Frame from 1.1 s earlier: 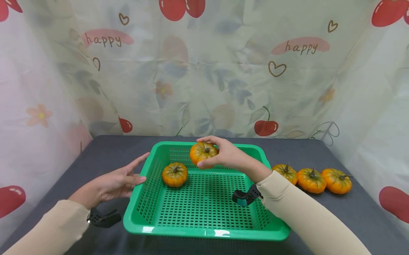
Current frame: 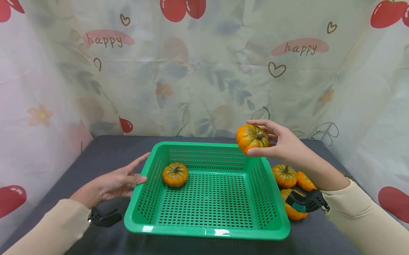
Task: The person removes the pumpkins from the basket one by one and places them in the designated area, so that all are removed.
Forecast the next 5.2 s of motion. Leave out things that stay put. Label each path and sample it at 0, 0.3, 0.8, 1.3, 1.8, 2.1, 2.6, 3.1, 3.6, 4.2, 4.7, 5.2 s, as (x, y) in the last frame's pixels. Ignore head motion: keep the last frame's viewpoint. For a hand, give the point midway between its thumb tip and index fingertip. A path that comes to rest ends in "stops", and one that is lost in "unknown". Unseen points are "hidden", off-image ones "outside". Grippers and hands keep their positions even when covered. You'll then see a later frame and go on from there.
small orange pumpkin: (252, 140) (270, 141) (288, 151) (305, 166) (314, 182) (320, 193) (323, 203) (323, 206) stops
right hand: (246, 136) (263, 137) (281, 146) (299, 159) (308, 174) (312, 183) (315, 191) (315, 194) (314, 195) unknown

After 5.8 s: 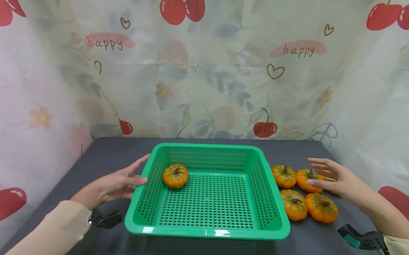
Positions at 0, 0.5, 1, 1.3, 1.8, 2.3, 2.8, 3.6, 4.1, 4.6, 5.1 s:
small orange pumpkin: (175, 176) (175, 176) (175, 176) (175, 176) (175, 176) (175, 176) (174, 180) (174, 179) (177, 166) (196, 151) (225, 143)
right hand: (304, 167) (276, 145) (229, 137) (205, 146) (182, 162) (175, 168) (170, 175) (171, 175) (174, 164) (191, 148) (219, 141)

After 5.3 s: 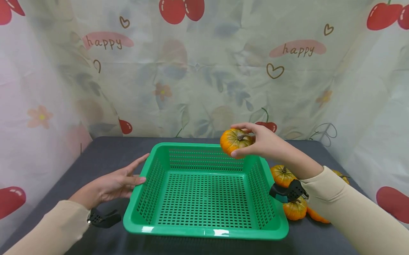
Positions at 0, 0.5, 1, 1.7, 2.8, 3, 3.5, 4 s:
small orange pumpkin: (236, 142) (265, 145) (295, 155) (336, 177) (354, 210) stops
right hand: (230, 140) (258, 141) (288, 147) (327, 165) (344, 198) (342, 199) stops

